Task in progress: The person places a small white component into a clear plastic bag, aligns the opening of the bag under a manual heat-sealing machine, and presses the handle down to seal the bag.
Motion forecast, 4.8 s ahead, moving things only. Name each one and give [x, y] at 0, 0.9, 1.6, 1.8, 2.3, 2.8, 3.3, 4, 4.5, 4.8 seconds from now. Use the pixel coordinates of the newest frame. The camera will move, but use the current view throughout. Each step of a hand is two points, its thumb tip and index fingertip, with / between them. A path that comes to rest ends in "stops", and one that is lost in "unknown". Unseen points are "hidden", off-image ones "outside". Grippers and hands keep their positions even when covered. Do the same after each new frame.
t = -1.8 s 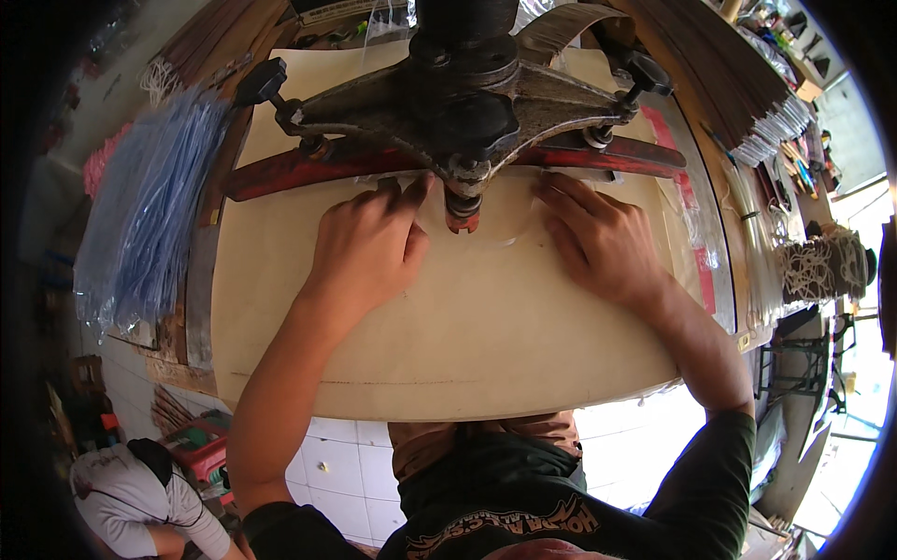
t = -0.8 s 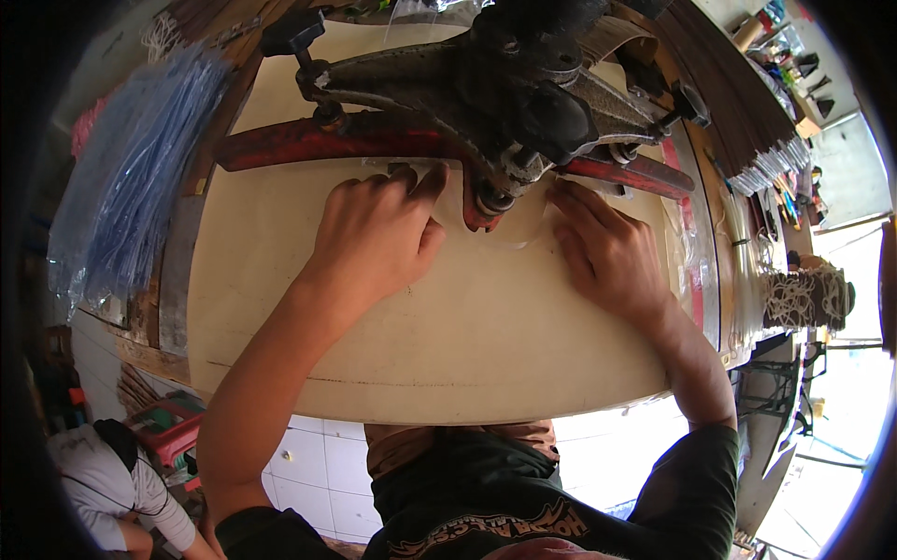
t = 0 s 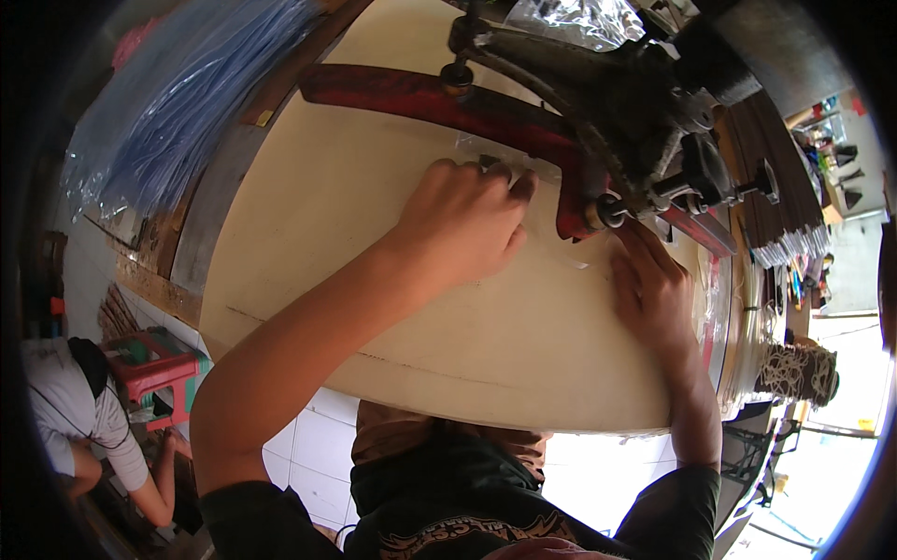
left hand: [499, 221]/[519, 177] [511, 222]/[518, 187] [511, 225]/[508, 196] [510, 225]/[508, 195] [511, 224]/[512, 187] [511, 222]/[514, 189] [497, 228]/[508, 192] [488, 222]/[522, 173] [492, 222]/[515, 178] [492, 221]/[521, 173]

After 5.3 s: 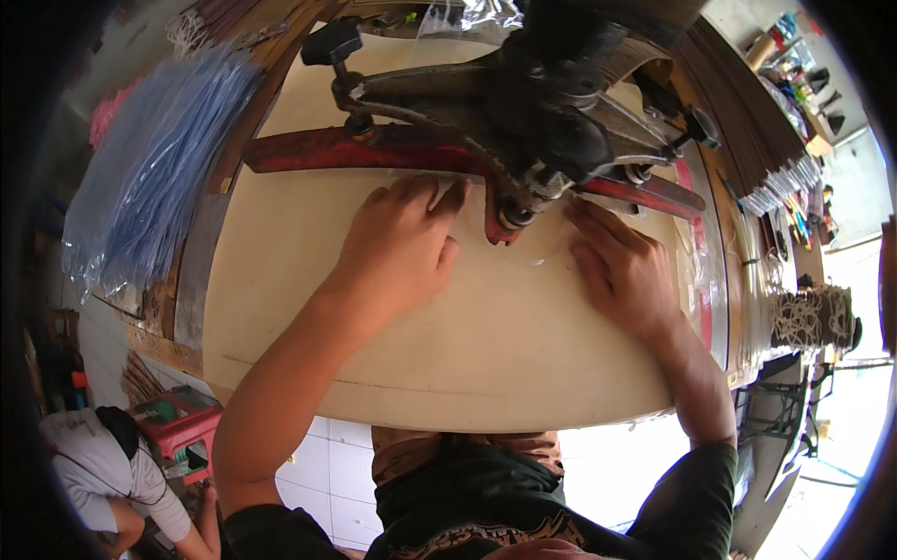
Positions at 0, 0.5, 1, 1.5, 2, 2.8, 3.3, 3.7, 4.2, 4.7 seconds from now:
clear plastic bag with loop handle: [510, 182] [529, 191] stops
left hand: [438, 236]/[459, 183] [386, 294]/[396, 273] [255, 318]/[251, 305] [248, 324]/[245, 313] [246, 325]/[244, 314] [252, 323]/[248, 311] stops
right hand: [586, 246]/[576, 217] [689, 294]/[685, 288] [692, 334]/[680, 338] stops

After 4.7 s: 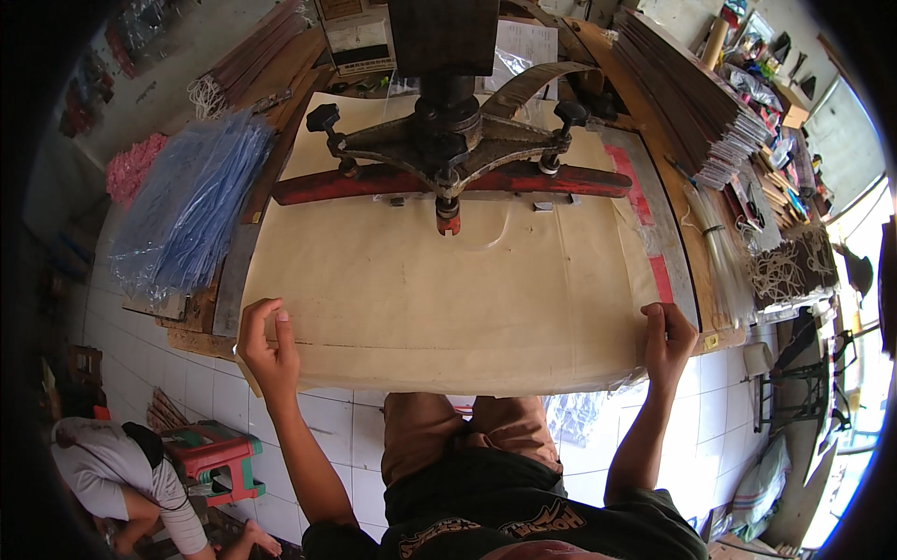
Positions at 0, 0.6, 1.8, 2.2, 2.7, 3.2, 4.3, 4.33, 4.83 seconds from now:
clear plastic bag with loop handle: [465, 196] [465, 196] [465, 196] [465, 196] [465, 196] [465, 196] [468, 173] [468, 172] [465, 178]
right hand: [654, 305]/[647, 312] [655, 305]/[647, 311] [657, 304]/[648, 313] [657, 305]/[649, 312] [656, 300]/[649, 304] [656, 295]/[650, 299] [540, 197]/[532, 180] [539, 197]/[531, 180] [529, 205]/[526, 196]

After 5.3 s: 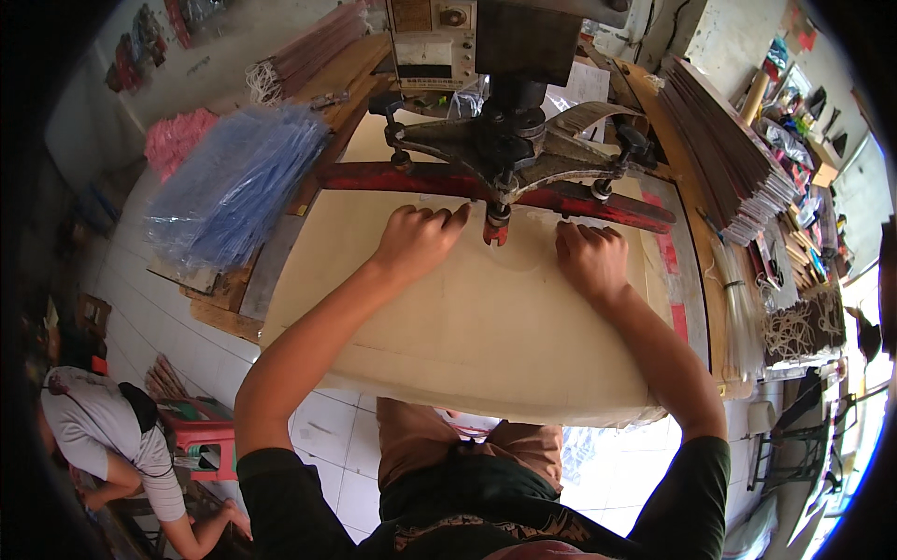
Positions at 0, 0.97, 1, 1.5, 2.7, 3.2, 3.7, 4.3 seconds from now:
clear plastic bag with loop handle: [507, 203] [508, 207] [508, 209] [511, 208] [480, 207] [406, 234] [362, 279] [331, 301]
left hand: [453, 224]/[456, 214] [459, 217]/[462, 208] [459, 218]/[461, 209] [460, 220]/[456, 220] [423, 213]/[428, 210] [339, 257]/[341, 253] [259, 333]/[259, 333] [128, 201]/[141, 122]
right hand: [567, 235]/[567, 237] [568, 238]/[566, 234] [567, 238]/[566, 234] [567, 237]/[568, 235] [539, 263]/[532, 242] [527, 302]/[512, 288] [488, 337]/[470, 296] [606, 259]/[551, 271]

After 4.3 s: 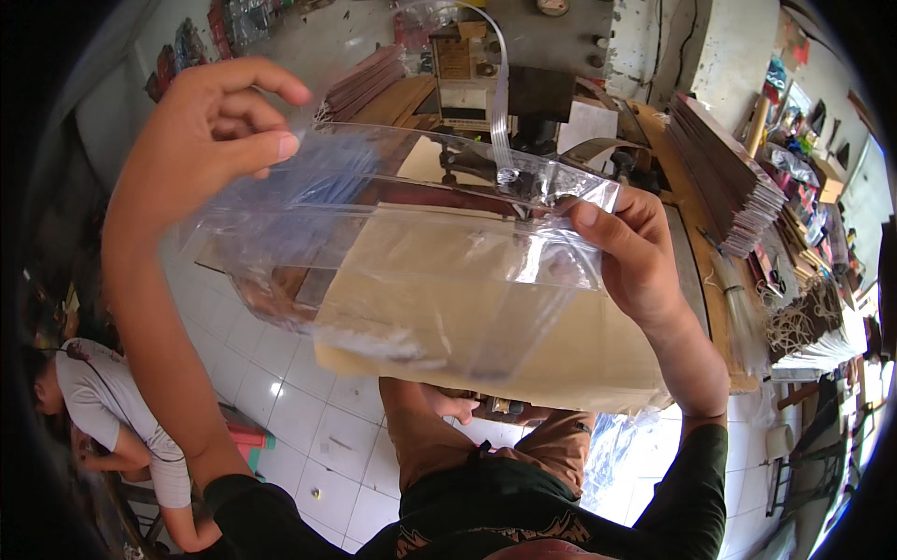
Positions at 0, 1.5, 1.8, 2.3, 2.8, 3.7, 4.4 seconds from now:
clear plastic bag with loop handle: [421, 245] [786, 404] [632, 362] [532, 354] [530, 378] [526, 369] [522, 370]
left hand: [289, 150]/[300, 105] [194, 502]/[247, 516] [217, 533]/[253, 516] [484, 305]/[468, 259] [480, 315]/[482, 281] [476, 298]/[481, 264] [481, 304]/[491, 275]
right hand: [589, 209]/[561, 225] [764, 297]/[772, 295] [693, 262]/[698, 267] [608, 287]/[609, 286] [613, 292]/[611, 295] [591, 306]/[589, 300] [589, 296]/[582, 286]

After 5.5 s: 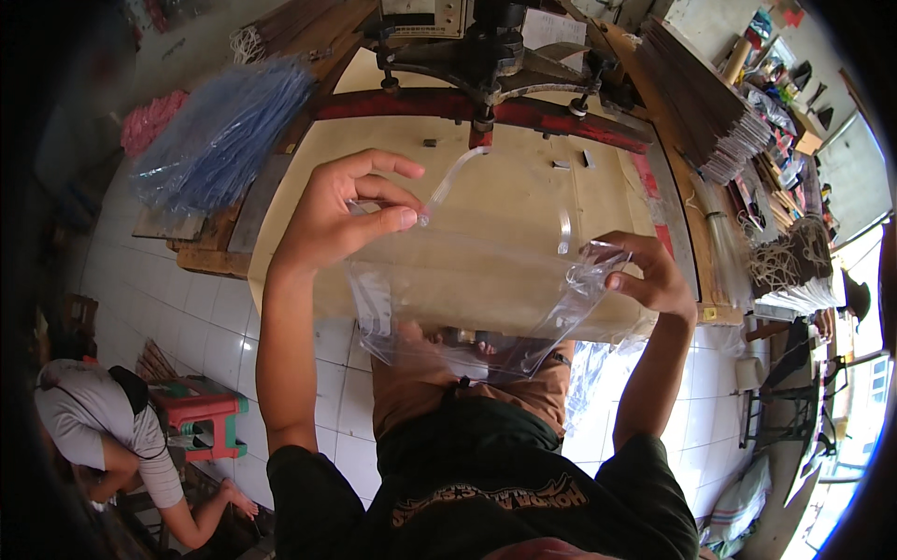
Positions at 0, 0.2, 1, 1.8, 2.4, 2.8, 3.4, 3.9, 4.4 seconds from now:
clear plastic bag with loop handle: [474, 297] [479, 309] [585, 381] [649, 359] [527, 282] [516, 292] [515, 301] [521, 308] [503, 327]
left hand: [409, 220]/[416, 178] [403, 234]/[413, 189] [640, 311]/[648, 318] [514, 498]/[582, 298] [413, 256]/[380, 179] [392, 296]/[405, 237] [413, 296]/[403, 258] [425, 293]/[398, 273] [459, 312]/[440, 293]
right hand: [606, 285]/[594, 246] [607, 282]/[603, 270] [625, 292]/[573, 228] [747, 209]/[734, 202] [687, 228]/[697, 182] [638, 284]/[648, 248] [626, 306]/[636, 270] [635, 315]/[651, 287] [538, 298]/[530, 249]

